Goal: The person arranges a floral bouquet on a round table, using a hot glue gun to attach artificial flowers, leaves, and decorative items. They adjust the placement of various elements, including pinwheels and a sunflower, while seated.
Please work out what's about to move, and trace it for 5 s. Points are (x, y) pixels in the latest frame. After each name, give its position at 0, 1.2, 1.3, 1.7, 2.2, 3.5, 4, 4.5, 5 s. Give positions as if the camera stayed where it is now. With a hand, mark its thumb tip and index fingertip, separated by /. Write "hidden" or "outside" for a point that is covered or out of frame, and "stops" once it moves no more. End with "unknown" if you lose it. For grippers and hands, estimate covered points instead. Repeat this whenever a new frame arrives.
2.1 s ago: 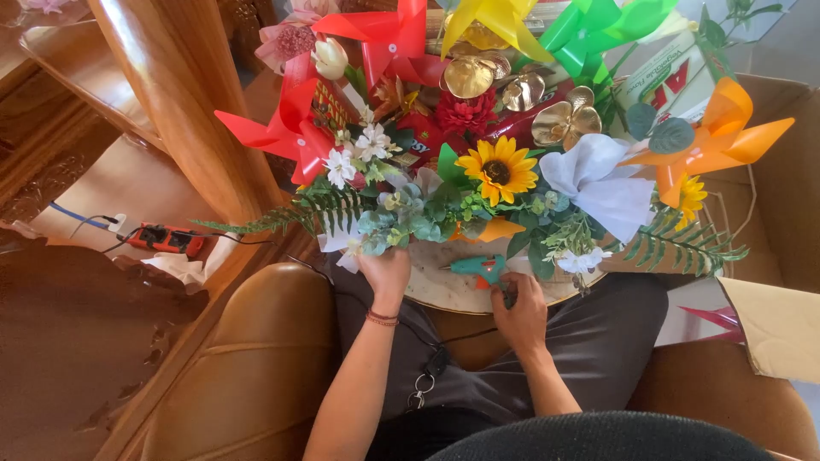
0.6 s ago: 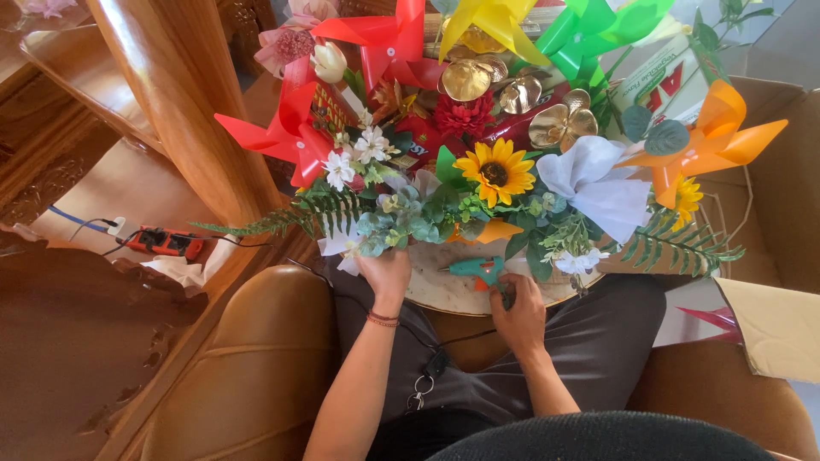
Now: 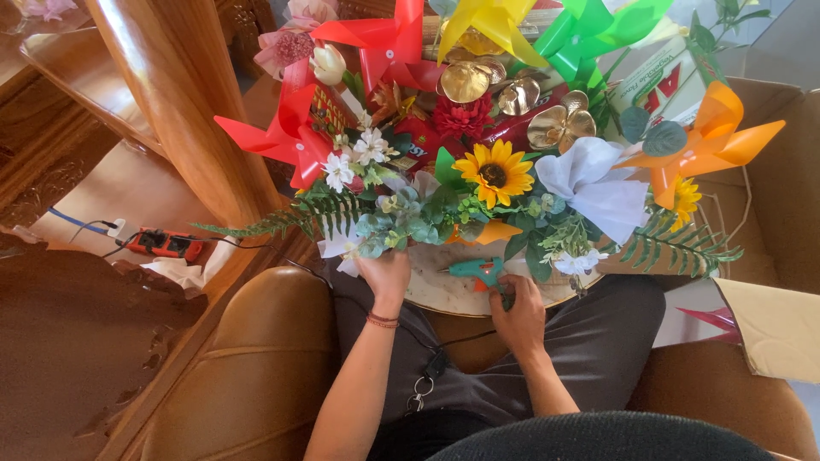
small white ribbon bow: (341, 246) (342, 245) (341, 245) (341, 247) (347, 245) (364, 258) stops
left hand: (404, 225)/(394, 216) (401, 230)/(395, 225) (403, 230)/(396, 225) (402, 227)/(394, 220) (401, 230)/(390, 222) (422, 268)/(422, 248) (418, 272)/(407, 245) (419, 272)/(412, 243) (420, 273)/(415, 244)
right hand: (492, 291)/(501, 283) (493, 291)/(502, 283) (492, 290)/(502, 283) (439, 271)/(454, 291) (421, 239)/(425, 253) (422, 238)/(427, 249) stops

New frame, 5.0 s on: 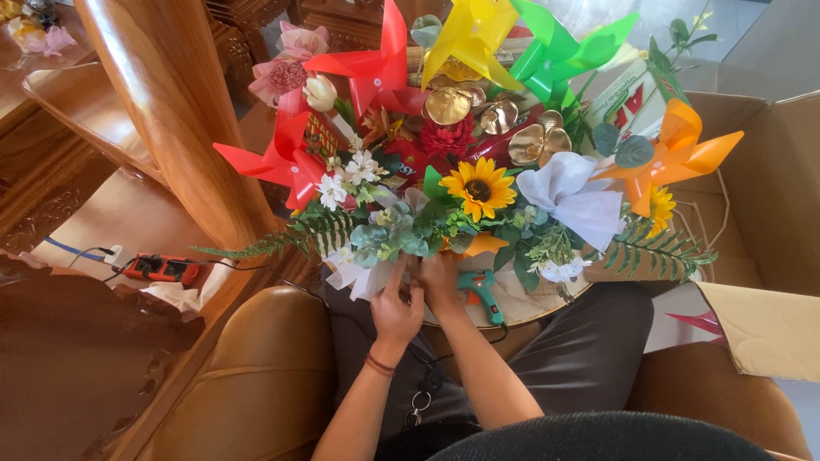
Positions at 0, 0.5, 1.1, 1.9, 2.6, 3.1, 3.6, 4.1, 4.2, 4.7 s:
left hand: (411, 284)/(405, 256) (409, 283)/(404, 255) (407, 283)/(402, 254) (402, 286)/(394, 257) (403, 288)/(395, 258) (403, 287)/(401, 267) (404, 286)/(404, 281) (406, 286)/(396, 269) (406, 285)/(393, 264) (403, 286)/(391, 263)

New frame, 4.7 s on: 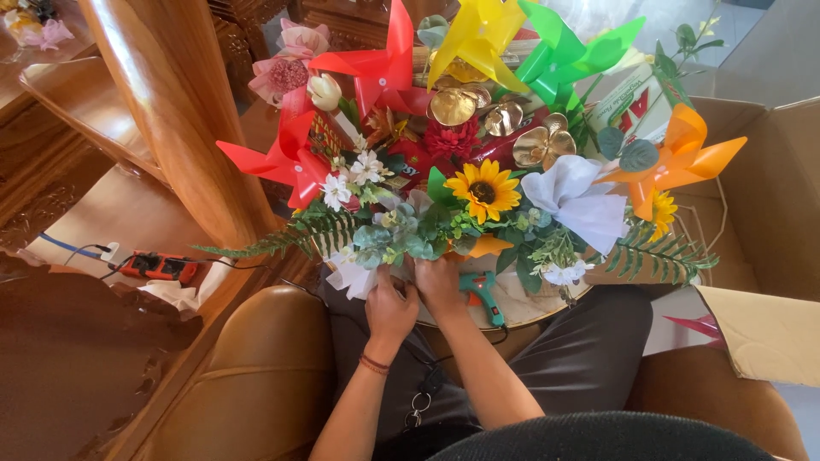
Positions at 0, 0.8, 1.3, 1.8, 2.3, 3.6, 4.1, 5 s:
left hand: (405, 288)/(393, 264) (408, 285)/(401, 270) (406, 260)/(397, 286) (403, 253)/(398, 276) (405, 247)/(400, 242) (405, 250)/(399, 260) (404, 251)/(392, 245) (409, 254)/(406, 260)
right hand: (409, 254)/(417, 249) (420, 281)/(426, 279) (508, 334)/(510, 343) (563, 333)/(562, 340) (582, 307)/(580, 331) (581, 306)/(577, 307) (579, 311)/(577, 320) (566, 321)/(579, 328)

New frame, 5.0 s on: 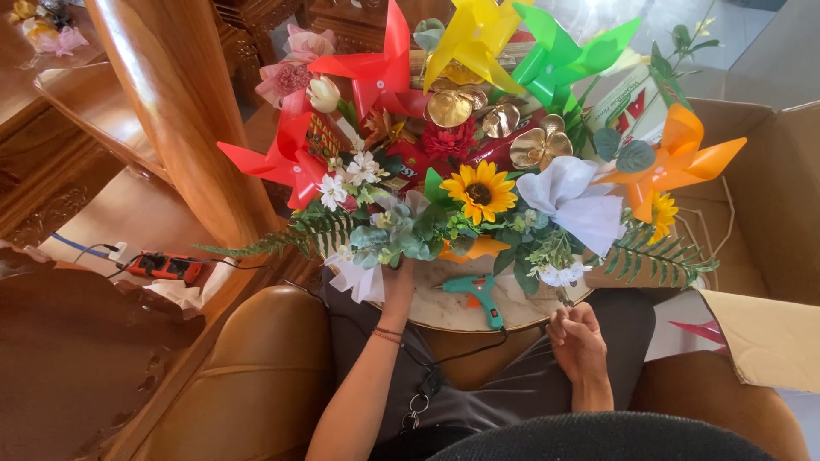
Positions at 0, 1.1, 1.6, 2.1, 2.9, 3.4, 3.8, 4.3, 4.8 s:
left hand: (407, 254)/(404, 260) (403, 252)/(404, 266) (403, 252)/(404, 277) (404, 252)/(401, 271) (407, 250)/(402, 239) (407, 247)/(398, 242) (402, 236)/(410, 252) (407, 250)/(412, 272) (406, 239)/(408, 237)
right hand: (562, 322)/(575, 330) (574, 313)/(579, 329) (570, 311)/(565, 317) (562, 314)/(568, 321) (558, 316)/(564, 316) (566, 311)/(562, 301) stops

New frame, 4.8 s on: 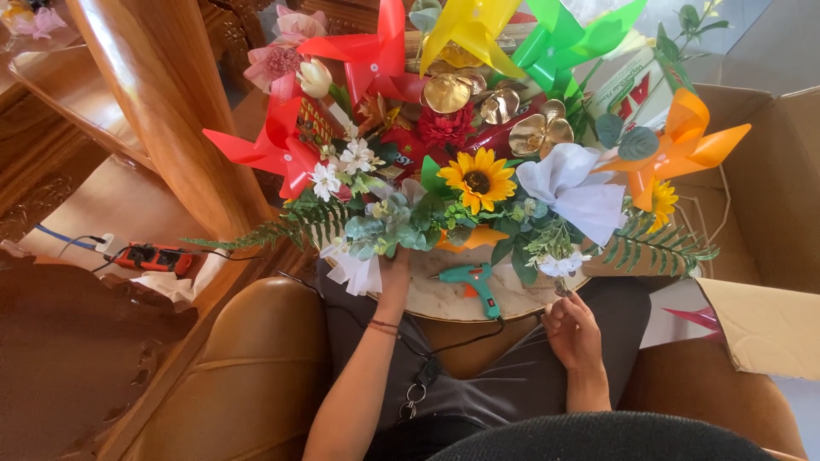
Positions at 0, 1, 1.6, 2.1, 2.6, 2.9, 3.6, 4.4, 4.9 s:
left hand: (402, 229)/(404, 227) (397, 267)/(397, 263) (444, 285)/(458, 294) (466, 373)/(467, 341) (430, 331)/(432, 310) (238, 282)/(230, 284) (496, 360)/(501, 368) (624, 385)/(646, 252) (649, 310)/(685, 170)
right hand: (565, 303)/(558, 290) (513, 299)/(507, 292) (483, 295)/(470, 312) (407, 263)/(425, 259) (429, 308)/(433, 319) (434, 314)/(433, 316) (506, 319)/(451, 280) (527, 424)/(495, 374) unknown

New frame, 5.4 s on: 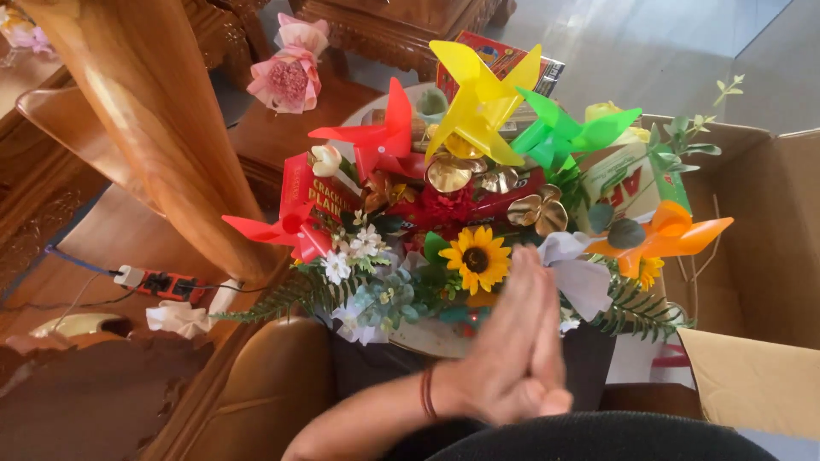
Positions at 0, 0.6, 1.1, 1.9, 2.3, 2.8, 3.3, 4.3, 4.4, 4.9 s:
gold metallic flower ornament: (538, 211) (538, 211) (538, 211) hidden hidden (535, 226) (538, 222) (538, 206) (535, 202) (498, 308)
left hand: (555, 392)/(542, 281) (467, 331)/(500, 309) (416, 272)/(418, 237) (579, 190)/(582, 191) (564, 191)/(565, 202) (538, 200)/(556, 195) (534, 200)/(557, 196) (548, 169)/(557, 166) (541, 163)/(556, 160) (480, 268)/(488, 269)
right hand: outside/(575, 376) (724, 247)/(715, 240) (691, 228)/(704, 220) (663, 281)/(660, 266) (642, 284)/(644, 268) (625, 296)/(623, 282) (623, 296)/(623, 282) (640, 293)/(634, 284) (624, 312)/(614, 303) (543, 313)/(543, 304)

